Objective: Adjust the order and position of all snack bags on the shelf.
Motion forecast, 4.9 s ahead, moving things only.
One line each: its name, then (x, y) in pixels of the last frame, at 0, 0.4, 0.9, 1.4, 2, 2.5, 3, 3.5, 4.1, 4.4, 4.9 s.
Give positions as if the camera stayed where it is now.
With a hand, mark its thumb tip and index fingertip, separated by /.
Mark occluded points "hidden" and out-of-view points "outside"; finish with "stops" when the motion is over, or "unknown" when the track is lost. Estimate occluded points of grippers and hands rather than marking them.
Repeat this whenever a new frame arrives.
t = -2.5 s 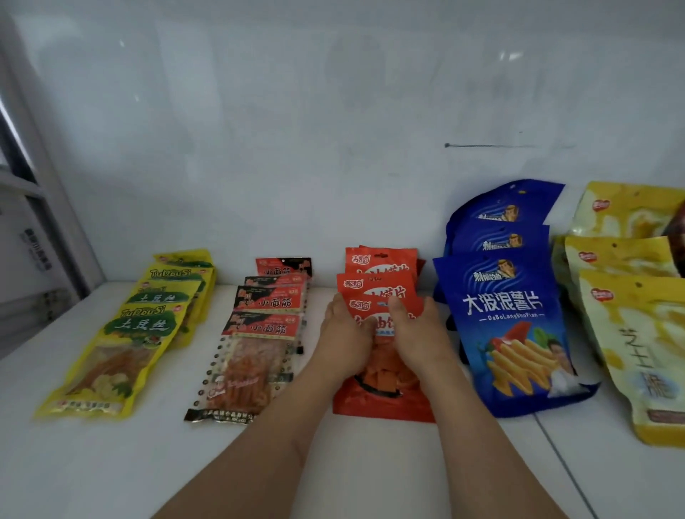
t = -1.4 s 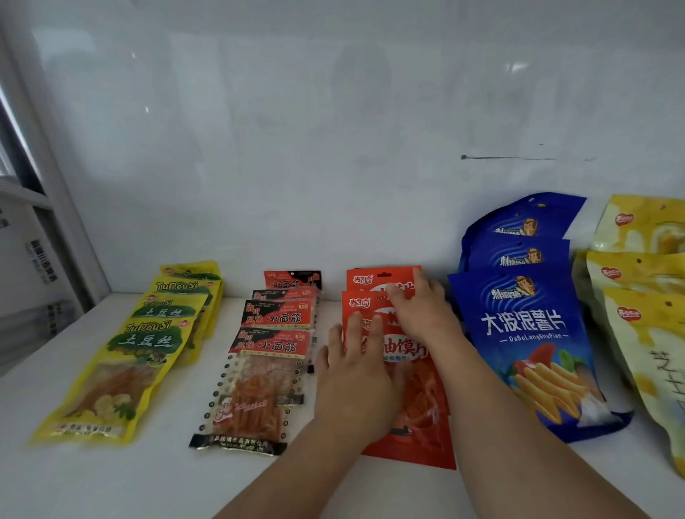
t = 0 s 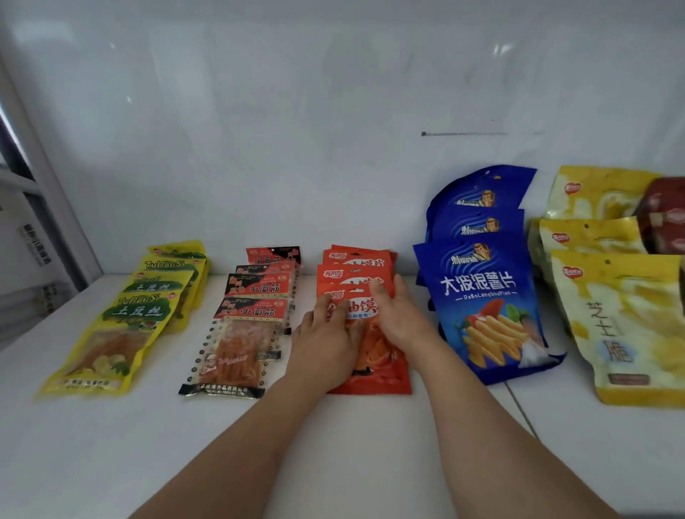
stack of blue chip bags: (482, 284) (482, 284) (484, 285) (480, 280) (479, 276) (481, 276) (479, 281) (483, 305) (490, 320) (488, 325) (481, 319)
left hand: (360, 318)/(345, 298) (396, 293)/(374, 271) (479, 290)/(455, 281) (476, 259)/(453, 264) (467, 250)/(449, 258) (467, 245)/(453, 255) (470, 248)/(466, 268) (473, 261)/(471, 287) (464, 260)/(438, 268) (464, 258)/(447, 270) (472, 262)/(449, 272)
right hand: (371, 272)/(389, 270) (414, 277)/(416, 269) (495, 270)/(514, 267) (496, 265)/(504, 271) (500, 262)/(504, 270) (502, 261)/(505, 269) (498, 262)/(503, 274) (503, 278)/(510, 299) (501, 293)/(511, 306) (507, 263)/(516, 272) (488, 265)/(494, 274)

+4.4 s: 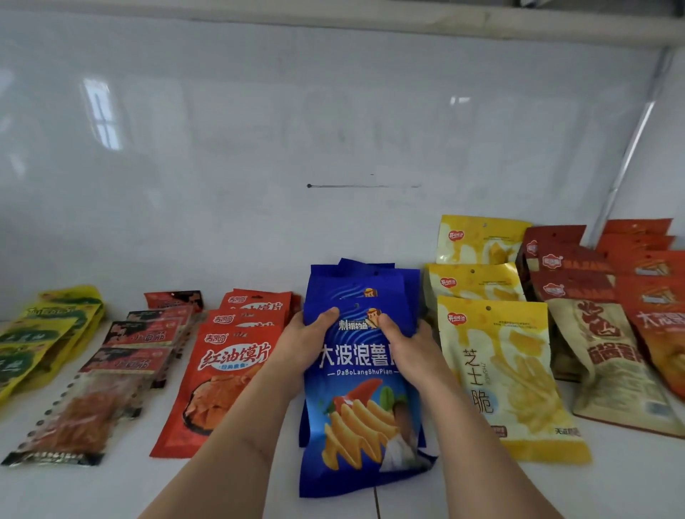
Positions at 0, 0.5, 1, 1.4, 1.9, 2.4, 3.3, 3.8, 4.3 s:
left hand: (339, 306)/(329, 318) (350, 310)/(336, 318) (384, 362)/(335, 323) (383, 386)/(352, 341) (375, 382)/(354, 342) (372, 369)/(335, 319) (357, 352)/(317, 318) (472, 345)/(432, 316) (485, 334)/(445, 336)
right hand: (381, 311)/(401, 318) (374, 311)/(388, 318) (379, 312)/(400, 316) (361, 293)/(388, 262) (349, 303)/(366, 296) (378, 305)/(387, 305) (382, 328)/(405, 315) (520, 316)/(528, 304) (517, 327)/(518, 331)

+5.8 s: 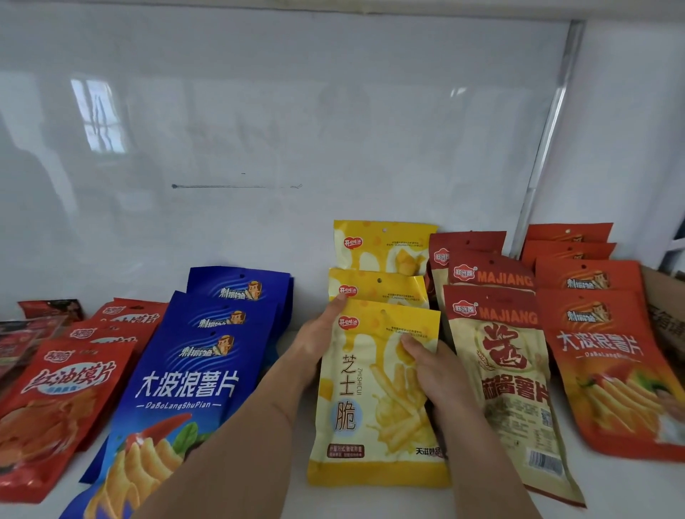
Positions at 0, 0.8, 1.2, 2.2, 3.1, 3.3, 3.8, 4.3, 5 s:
stack of yellow cheese crisp bags: (380, 358) (374, 379) (371, 389) (372, 389) (356, 399) (357, 400) (349, 403) stops
left hand: (349, 296)/(359, 321) (338, 303)/(352, 329) (324, 305)/(343, 337) (317, 297)/(336, 332) (317, 290)/(327, 332) (318, 289)/(322, 335) (346, 337)/(297, 330) (347, 334)/(286, 311) (363, 412)/(307, 373)
right hand: (404, 329)/(404, 336) (401, 338)/(402, 342) (397, 340)/(397, 346) (399, 339)/(394, 342) (378, 350)/(377, 355) (379, 348)/(379, 353) (374, 340)/(390, 350) (378, 348)/(395, 352) (368, 395)/(388, 383)

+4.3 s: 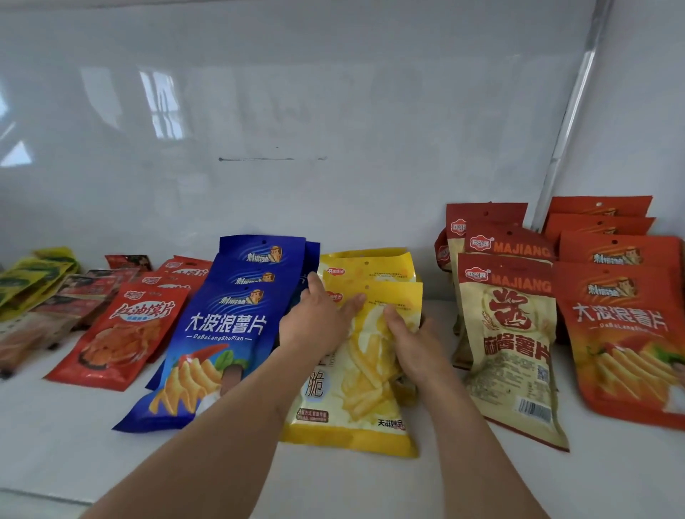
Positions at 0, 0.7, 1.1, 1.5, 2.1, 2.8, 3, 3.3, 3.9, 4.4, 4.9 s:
stack of beige and maroon Majiang chip bags: (505, 321) (505, 321) (505, 321) (507, 321) (506, 315) (496, 319) (497, 326) (503, 341) (506, 367) (509, 367) (502, 370)
left hand: (360, 289)/(310, 268) (366, 348)/(324, 319) (384, 337)/(341, 298) (511, 331)/(463, 324) (507, 305)/(465, 312) (501, 292)/(482, 301) (509, 291)/(479, 304) (517, 298)/(478, 309) (520, 316)/(442, 310) (559, 372)/(498, 317) (564, 373)/(487, 320)
right hand: (386, 301)/(406, 312) (373, 337)/(395, 333) (431, 329)/(440, 327) (537, 305)/(544, 309) (515, 282)/(526, 284) (511, 272)/(499, 283) (509, 276)/(499, 290) (516, 285)/(507, 301) (526, 304)/(513, 323) (483, 276)/(483, 252) (470, 287)/(467, 288)

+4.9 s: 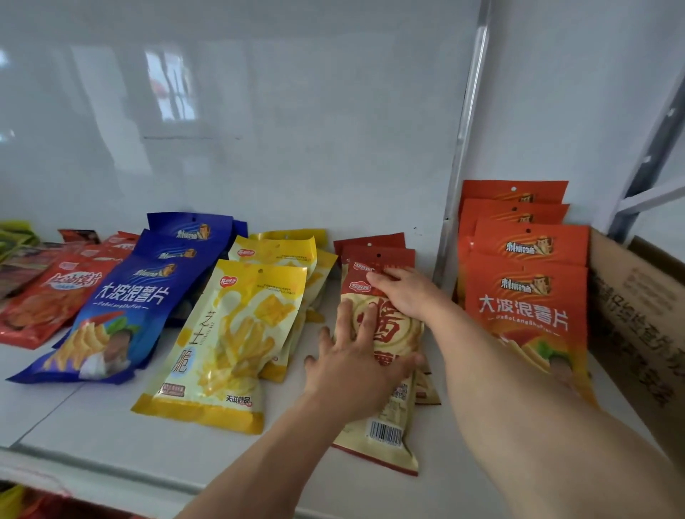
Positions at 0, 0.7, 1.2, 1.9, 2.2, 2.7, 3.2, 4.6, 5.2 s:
stack of beige and maroon Majiang chip bags: (380, 348) (375, 344) (375, 347) (370, 343) (369, 343) stops
stack of orange chip bags: (522, 300) (522, 300) (522, 300) (522, 300) (522, 300) (522, 300) (518, 306) (526, 368) (536, 380)
left hand: (419, 351)/(371, 300) (383, 298)/(351, 272) (381, 297)/(333, 275) (379, 324)/(339, 304) (383, 321)/(344, 304) (511, 295)/(451, 260) (505, 272)/(469, 289) (504, 291)/(478, 322) (496, 285)/(463, 294)
right hand: (363, 268)/(379, 271) (413, 285)/(423, 289) (400, 292)/(412, 298) (388, 301)/(395, 307) (384, 301)/(387, 308) (543, 292)/(547, 288) (538, 298)/(550, 304) (558, 330)/(570, 338) (565, 321)/(583, 313)

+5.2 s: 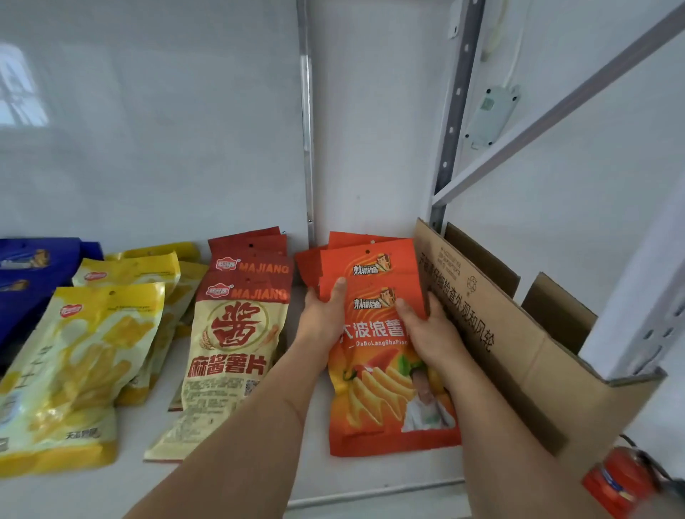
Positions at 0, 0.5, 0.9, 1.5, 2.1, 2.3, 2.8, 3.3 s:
stack of orange chip bags: (380, 345) (380, 343) (373, 327) (371, 327) (372, 330) (371, 331) (372, 328) (377, 329)
left hand: (342, 272)/(326, 284) (347, 288)/(336, 295) (342, 257)/(329, 275) (345, 259)/(311, 267) (384, 329)/(355, 311) (378, 334)/(357, 318) (378, 336)/(347, 309) (338, 236)/(324, 236)
right hand: (395, 294)/(414, 285) (397, 299)/(408, 288) (384, 285)/(414, 271) (379, 283)/(413, 269) (365, 269)/(376, 264) (363, 272)/(372, 272) (366, 263)/(377, 272) (382, 224)/(383, 222)

